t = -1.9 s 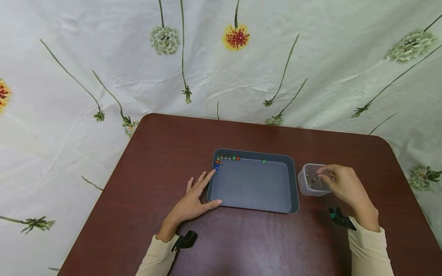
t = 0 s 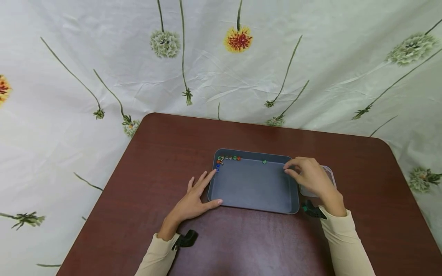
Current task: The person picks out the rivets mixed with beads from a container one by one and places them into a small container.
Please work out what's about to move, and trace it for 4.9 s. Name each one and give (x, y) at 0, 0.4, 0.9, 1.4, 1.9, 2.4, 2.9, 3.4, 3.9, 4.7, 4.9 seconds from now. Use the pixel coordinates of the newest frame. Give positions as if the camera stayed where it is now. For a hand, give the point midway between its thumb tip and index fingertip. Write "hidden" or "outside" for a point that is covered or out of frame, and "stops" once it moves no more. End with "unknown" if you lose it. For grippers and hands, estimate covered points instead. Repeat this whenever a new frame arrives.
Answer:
small metal rivet: (222, 163) (222, 163) (222, 163) (222, 163) (222, 163) (222, 163) (222, 163) (223, 162) (230, 160) (250, 152) (257, 152)
right hand: (276, 170) (262, 168) (246, 161) (229, 157) (217, 160) (213, 162) (213, 163) (215, 163) (221, 160) (240, 152) (248, 152)

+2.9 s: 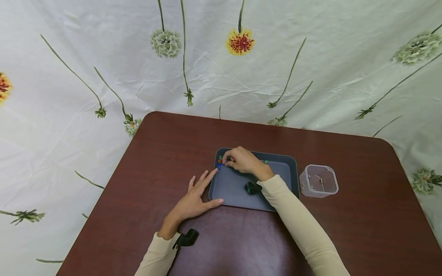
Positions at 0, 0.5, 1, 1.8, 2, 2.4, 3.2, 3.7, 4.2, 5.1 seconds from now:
small metal rivet: (224, 163) (225, 163) (231, 161) (252, 153) (259, 152) (271, 156) (308, 169) (315, 174) (316, 175) hidden
right hand: (214, 164) (216, 164) (222, 161) (242, 153) (250, 153) (262, 157) (299, 170) (306, 176) stops

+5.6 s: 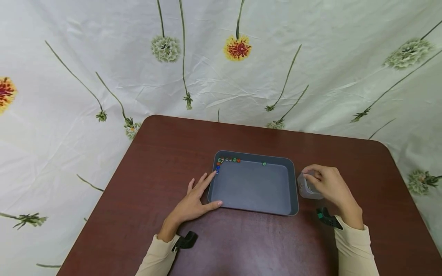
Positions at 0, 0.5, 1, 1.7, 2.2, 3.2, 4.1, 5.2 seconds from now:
small metal rivet: (221, 163) (221, 163) (221, 163) (221, 163) (221, 163) (222, 164) (227, 161) (294, 166)
right hand: (293, 175) (274, 171) (254, 167) (236, 164) (221, 163) (213, 164) (219, 162) (284, 167)

